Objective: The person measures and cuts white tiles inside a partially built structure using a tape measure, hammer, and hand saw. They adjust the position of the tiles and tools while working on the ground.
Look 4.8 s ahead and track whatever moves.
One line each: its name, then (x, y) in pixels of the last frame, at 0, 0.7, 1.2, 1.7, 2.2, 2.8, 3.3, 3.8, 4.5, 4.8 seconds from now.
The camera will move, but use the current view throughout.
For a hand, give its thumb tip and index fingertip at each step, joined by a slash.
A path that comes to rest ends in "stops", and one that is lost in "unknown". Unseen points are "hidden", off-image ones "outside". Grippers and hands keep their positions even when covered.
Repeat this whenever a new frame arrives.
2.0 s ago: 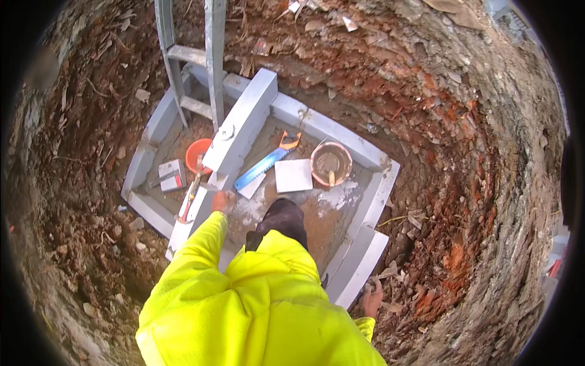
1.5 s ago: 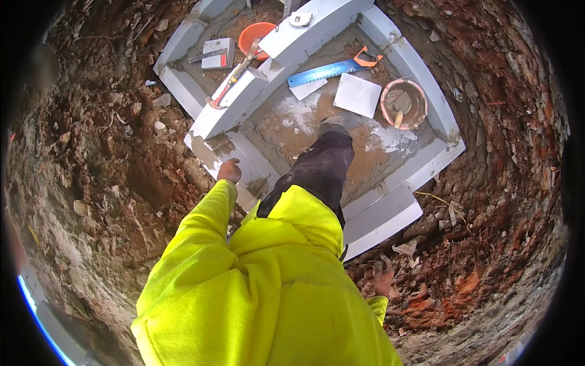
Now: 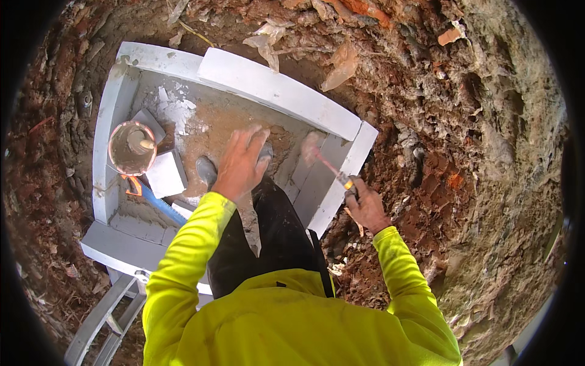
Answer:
red-handled claw hammer: (331, 167) hidden hidden hidden (279, 54) (323, 138) (339, 125) (134, 66) (150, 67) (214, 87)
left hand: (265, 160)/(267, 131) (268, 100)/(261, 79) (264, 97)/(259, 79) (269, 98)/(265, 81) (269, 98)/(264, 80) (258, 92)/(234, 69) (267, 105)/(258, 86) (271, 103)/(265, 88) (267, 108)/(261, 95) (260, 106)/(254, 90)
right hand: (349, 193)/(352, 177) (337, 95)/(338, 93) (332, 87)/(330, 86) (328, 85)/(325, 80) (295, 69)/(296, 61) (309, 158)/(313, 155) (328, 154)/(333, 146) (168, 46)/(158, 40) (181, 52)/(171, 50) (191, 62)/(181, 51)

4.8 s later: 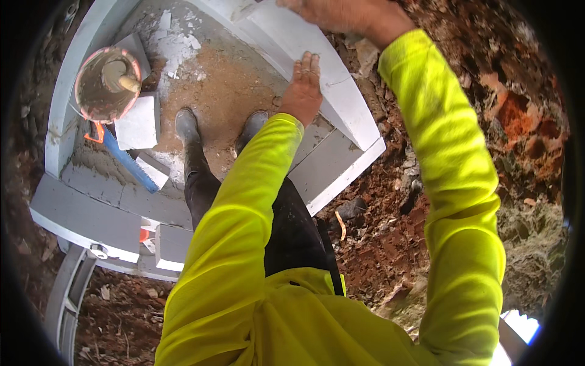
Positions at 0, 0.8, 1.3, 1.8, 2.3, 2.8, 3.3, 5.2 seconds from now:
red-handled claw hammer: (294, 37) (370, 164) (372, 160) (370, 159) (366, 168) (336, 191) (335, 198) (335, 198)
orange plastic bucket: (144, 235) (144, 235) (144, 235) (144, 235) (144, 235) (144, 235) (144, 235) (151, 295)
left hand: (313, 89)/(315, 67) (288, 100)/(316, 62) (288, 103)/(317, 62) (287, 102)/(317, 62) (290, 103)/(317, 63) (281, 161)/(278, 134) (164, 260)/(170, 260) (164, 317)/(160, 312)
right hand: (291, 1)/outside (349, 168)/(349, 172) (351, 162)/(352, 165) (350, 161)/(351, 165) (350, 176)/(350, 178) (324, 195)/(336, 196) (313, 184)/(311, 173) (202, 204)/(197, 199)

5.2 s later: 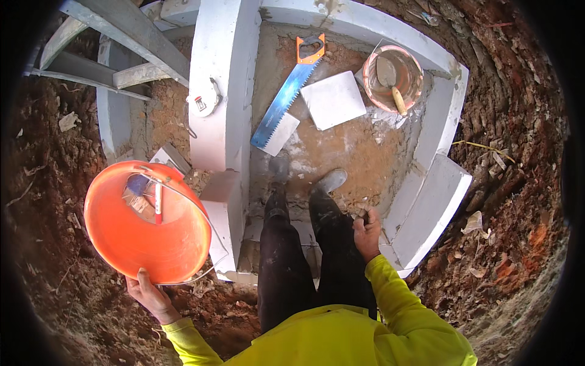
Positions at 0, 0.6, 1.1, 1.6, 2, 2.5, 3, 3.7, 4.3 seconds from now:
orange plastic bucket: (148, 222) (353, 119) (334, 118) (331, 118) (389, 239) stops
steel nail: hidden hidden hidden hidden hidden (354, 121) (358, 122) (411, 251) (399, 285)
left hand: (142, 268)/(137, 255) (323, 116)/(319, 110) (306, 113)/(302, 111) (307, 111)/(302, 109) (331, 111)/(326, 101) (339, 99)/(345, 103) (358, 107)/(352, 115) (411, 249)/(409, 251) (401, 286)/(399, 285)
right hand: (358, 215)/(358, 209) (350, 114)/(353, 103) (336, 112)/(335, 106) (335, 108)/(340, 107) (343, 116)/(344, 114) (351, 124)/(349, 126) (361, 130)/(355, 127) (401, 255)/(402, 253) (391, 282)/(390, 281)

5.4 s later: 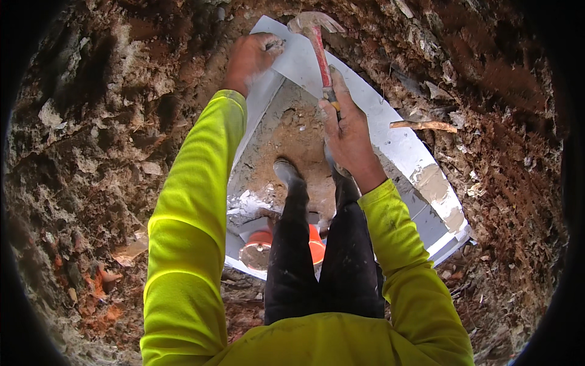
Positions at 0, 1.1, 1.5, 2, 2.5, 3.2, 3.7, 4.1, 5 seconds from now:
red-handled claw hammer: (324, 71) (309, 80) (319, 81) (306, 87) (312, 91) (319, 83) (316, 77) (298, 57) (296, 63)
steel nail: (277, 44) (273, 51) (278, 56) (278, 56) hidden hidden hidden hidden hidden
steel nail: hidden hidden hidden (235, 86) (228, 71) (246, 52) (253, 37) (258, 37) (257, 45)
left hand: (279, 49)/(278, 41) (273, 56)/(273, 48) (243, 77)/(244, 72) (244, 81)/(247, 79) (246, 68)/(248, 63) (245, 54)/(244, 51) (260, 42)/(261, 38) (264, 41)/(264, 33) (264, 49)/(262, 41)
right hand: (323, 105)/(334, 72) (313, 107)/(320, 75) (311, 111)/(322, 80) (302, 118)/(308, 86) (312, 120)/(320, 89) (322, 112)/(330, 80) (319, 105)/(329, 72) (303, 82)/(308, 48) (301, 86)/(305, 54)

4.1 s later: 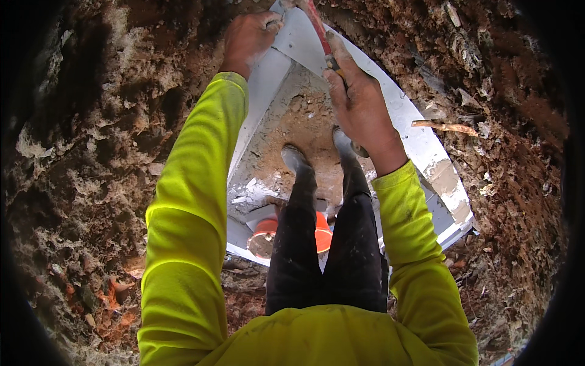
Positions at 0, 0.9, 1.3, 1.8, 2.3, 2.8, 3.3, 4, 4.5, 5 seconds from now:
red-handled claw hammer: (325, 48) (321, 53) (322, 49) (324, 46) (309, 56) (330, 69) (384, 94) stops
steel nail: hidden hidden hidden hidden hidden hidden hidden (350, 204) (335, 301) (319, 242)
left hand: (279, 26)/(278, 17) (278, 34)/(275, 26) (264, 90)/(233, 67) (268, 91)/(238, 68) (270, 89)/(236, 65) (271, 86)/(239, 65) (290, 205)/(290, 202) (335, 239)/(330, 233) (336, 302)/(334, 298) (380, 277)/(381, 275)
right hand: (330, 75)/(337, 38) (327, 79)/(332, 44) (328, 84)/(329, 46) (321, 83)/(324, 51) (320, 90)/(318, 54) (342, 95)/(334, 66) (398, 112)/(394, 89) (361, 214)/(365, 209) (340, 306)/(337, 302) (315, 243)/(314, 240)

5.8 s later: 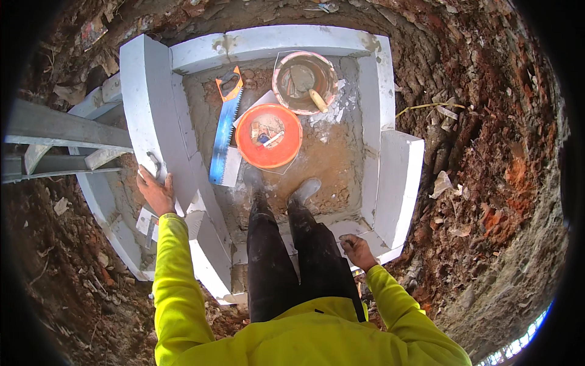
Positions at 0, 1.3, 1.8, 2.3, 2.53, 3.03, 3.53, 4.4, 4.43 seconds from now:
white tape measure: (154, 166) (393, 246) (416, 273) (412, 203) (410, 188) (397, 165) (403, 173) (405, 190) (405, 190)
steel nail: (341, 241) hidden hidden hidden (373, 212) (376, 177) (382, 187) (385, 204) (384, 204)
left hand: (168, 177)/(140, 167) (377, 234)/(376, 230) (389, 69)/(387, 71) (377, 49)/(375, 48) (377, 51)/(373, 48) (373, 59)/(370, 60) (375, 71)/(373, 71) (378, 90)/(377, 92) (378, 90)/(377, 91)
right hand: (343, 245)/(341, 242) (385, 251)/(392, 230) (375, 279)/(379, 269) (371, 238)/(370, 231) (375, 222)/(372, 218) (377, 185)/(375, 181) (383, 194)/(380, 191) (386, 211)/(382, 210) (386, 211)/(382, 209)

